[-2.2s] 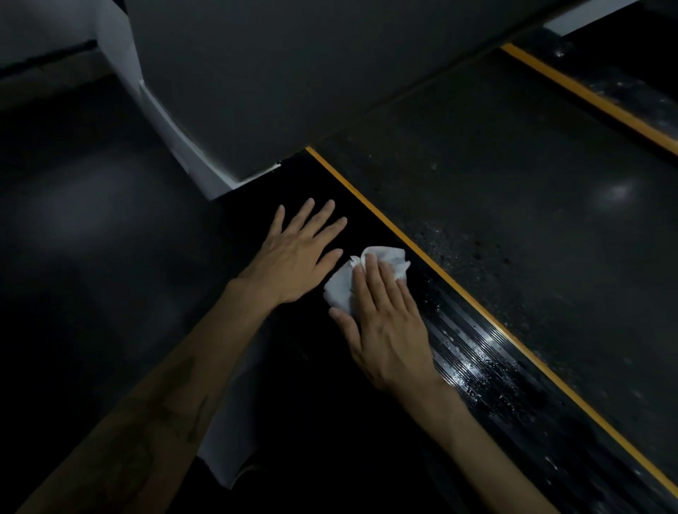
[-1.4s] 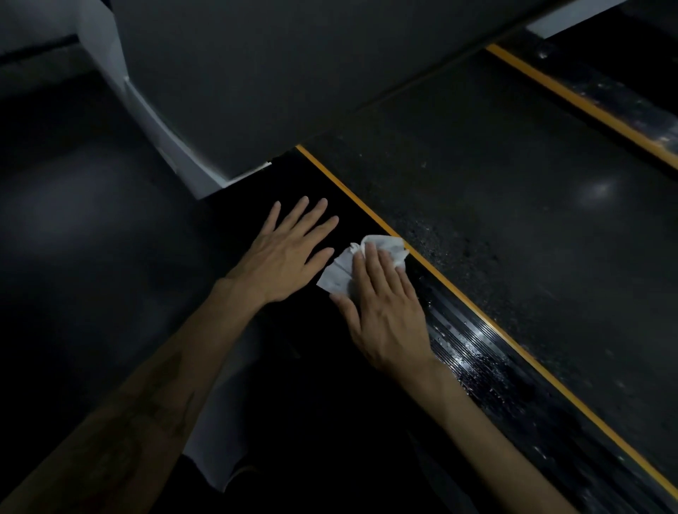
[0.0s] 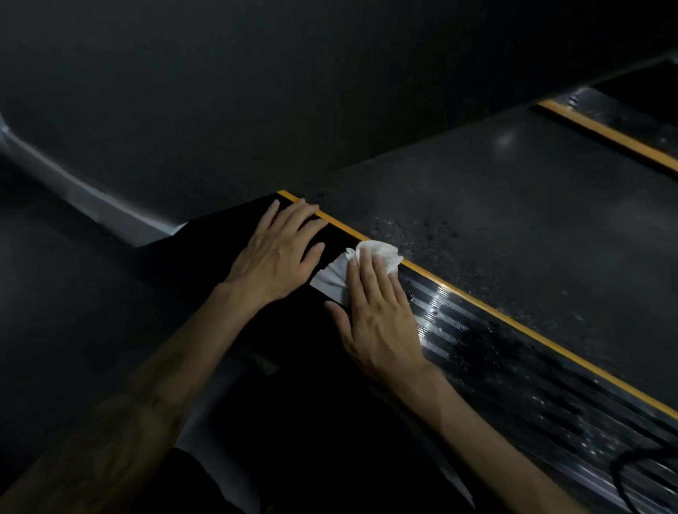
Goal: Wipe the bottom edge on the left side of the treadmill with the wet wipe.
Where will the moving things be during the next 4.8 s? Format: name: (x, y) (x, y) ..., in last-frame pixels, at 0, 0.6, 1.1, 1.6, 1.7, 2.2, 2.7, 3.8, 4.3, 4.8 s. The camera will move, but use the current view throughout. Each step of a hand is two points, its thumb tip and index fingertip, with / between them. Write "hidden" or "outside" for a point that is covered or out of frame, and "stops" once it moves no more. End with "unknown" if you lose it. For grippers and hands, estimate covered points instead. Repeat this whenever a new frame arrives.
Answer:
white wet wipe: (358, 270) (349, 260) (361, 261) (367, 269) (364, 264) (364, 274) (363, 274) (375, 282) (369, 283) (369, 283)
left hand: (318, 242)/(317, 223) (311, 244)/(316, 226) (318, 249)/(319, 233) (323, 252)/(335, 232) (322, 254)/(336, 234) (317, 264)/(333, 238) (317, 262)/(333, 237) (325, 258)/(340, 235) stops
right hand: (332, 299)/(356, 256) (318, 290)/(346, 249) (331, 283)/(366, 248) (331, 285)/(366, 260) (327, 278)/(358, 253) (331, 285)/(363, 260) (328, 292)/(359, 267) (349, 297)/(378, 274) (335, 302)/(363, 278) (338, 299)/(369, 275)

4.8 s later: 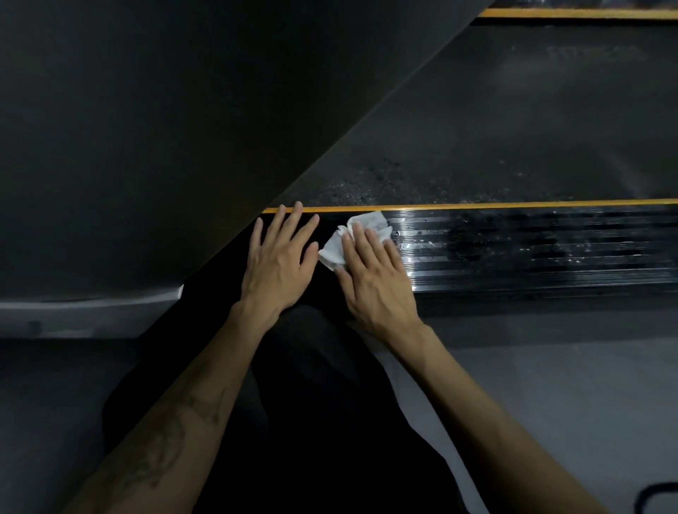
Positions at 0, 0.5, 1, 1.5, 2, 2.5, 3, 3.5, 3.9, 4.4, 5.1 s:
white wet wipe: (356, 238) (358, 246) (366, 247) (358, 251) (375, 257) (384, 266) (377, 264) (389, 257) (398, 256) (403, 258) (401, 246)
left hand: (312, 243)/(311, 215) (311, 242)/(311, 215) (313, 241)/(311, 215) (315, 245)/(311, 215) (322, 247)/(318, 218) (332, 240)/(320, 222) (338, 239)/(334, 211) stops
right hand: (341, 265)/(351, 233) (336, 287)/(339, 254) (334, 294)/(346, 260) (339, 298)/(341, 263) (348, 304)/(358, 266) (352, 312)/(366, 273) (343, 307)/(358, 271) (359, 301)/(372, 263) (368, 300)/(381, 261) (367, 298)/(389, 262) (366, 285)/(384, 249)

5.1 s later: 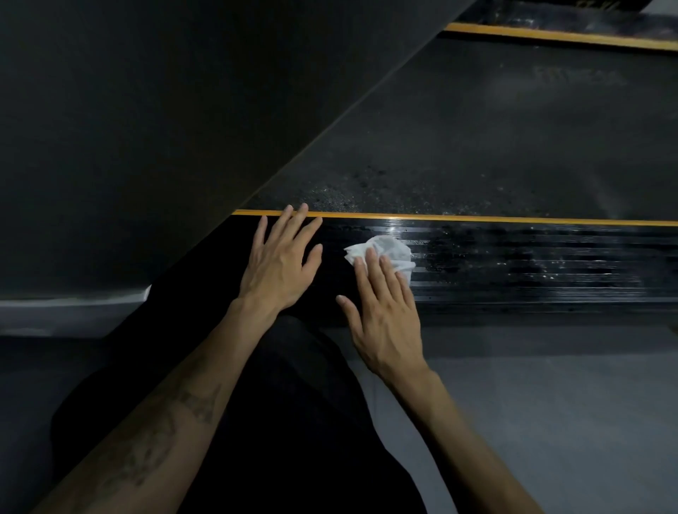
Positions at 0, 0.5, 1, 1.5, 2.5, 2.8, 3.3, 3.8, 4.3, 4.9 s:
white wet wipe: (381, 255) (383, 253) (369, 241) (377, 233) (374, 224) (387, 219) (405, 220) (399, 222) stops
left hand: (316, 244)/(314, 215) (317, 244)/(315, 213) (317, 245)/(314, 215) (317, 245)/(315, 216) (317, 244)/(315, 216) (316, 245)/(314, 215) (323, 238)/(316, 214) (342, 239)/(343, 206) stops
right hand: (344, 293)/(364, 258) (341, 288)/(364, 255) (335, 277)/(348, 244) (342, 264)/(357, 231) (334, 253)/(354, 224) (351, 238)/(370, 211) (369, 238)/(389, 214) (356, 244)/(382, 216) (357, 243)/(375, 224) (363, 247)/(381, 213)

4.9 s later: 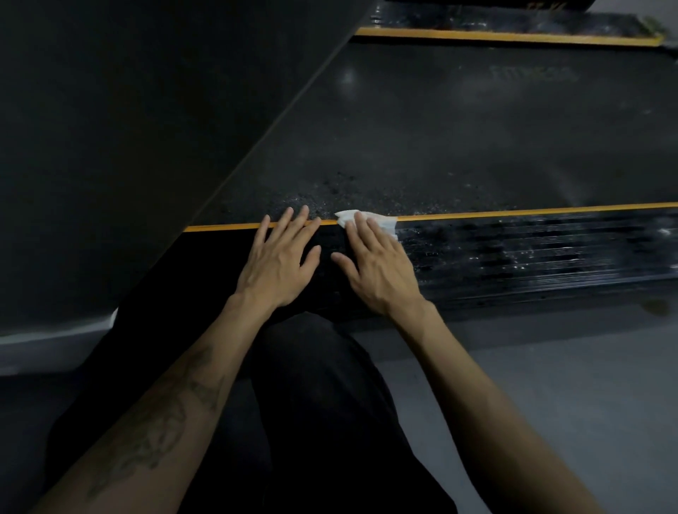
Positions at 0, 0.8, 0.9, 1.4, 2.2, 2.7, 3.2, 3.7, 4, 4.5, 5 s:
white wet wipe: (368, 224) (370, 230) (382, 234) (378, 250) (378, 257) (371, 254) (386, 263) (381, 277) (385, 273) (393, 278) (423, 270)
left hand: (316, 247)/(314, 215) (320, 250)/(318, 218) (321, 250)/(319, 218) (323, 250)/(322, 224) (322, 251)/(322, 225) (322, 253)/(322, 226) (323, 252)/(322, 226) (323, 252)/(321, 226) (324, 254)/(326, 230) (352, 243)/(354, 219) (367, 238)/(365, 219)
right hand: (336, 253)/(352, 218) (340, 267)/(353, 232) (348, 268)/(366, 234) (339, 286)/(361, 253) (342, 292)/(360, 260) (343, 289)/(354, 256) (356, 299)/(369, 268) (345, 310)/(363, 279) (352, 304)/(365, 274) (361, 309)/(373, 278) (401, 299)/(409, 271)

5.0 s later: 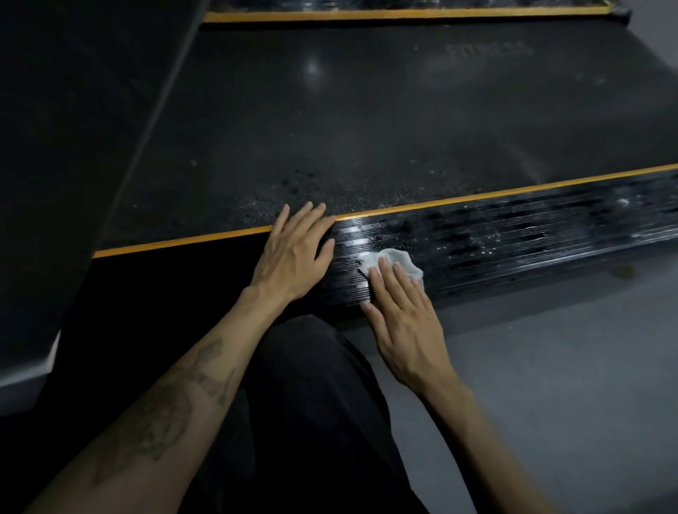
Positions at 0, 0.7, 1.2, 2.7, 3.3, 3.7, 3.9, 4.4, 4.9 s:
white wet wipe: (390, 266) (387, 259) (395, 262) (388, 242) (375, 238) (373, 233) (389, 238) (370, 230) (369, 217)
right hand: (369, 300)/(376, 268) (364, 295)/(373, 262) (369, 296)/(379, 263) (357, 275)/(373, 244) (349, 272)/(358, 241) (350, 268)/(355, 232) (356, 271)/(371, 237) (341, 267)/(351, 229) (350, 248)/(354, 216)

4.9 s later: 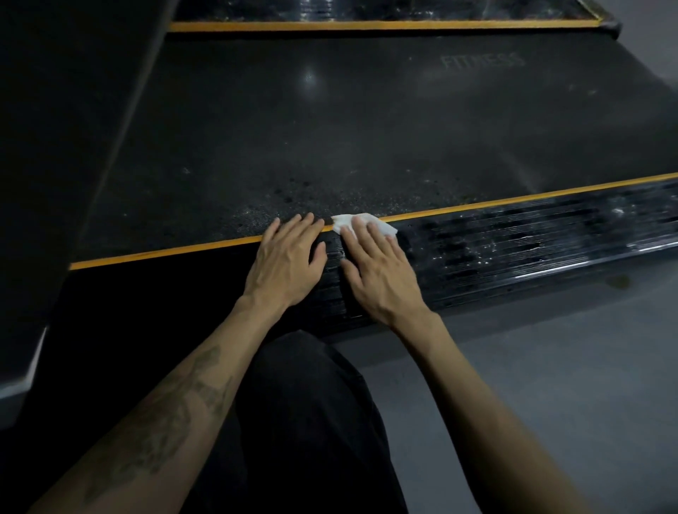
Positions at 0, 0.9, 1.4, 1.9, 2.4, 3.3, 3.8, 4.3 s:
white wet wipe: (363, 227) (388, 223) (400, 227) (390, 236) (396, 233) (421, 261) (406, 271) (414, 270)
left hand: (319, 244)/(317, 219) (334, 254)/(335, 222) (333, 255)/(334, 223) (347, 246)/(350, 215) (350, 241)/(357, 210) (367, 242)/(371, 211) stops
right hand: (344, 259)/(348, 225) (365, 249)/(373, 219) (370, 253)/(380, 224) (360, 262)/(370, 232) (367, 257)/(380, 226) (382, 284)/(402, 255) (363, 298)/(389, 263) (372, 296)/(397, 263)

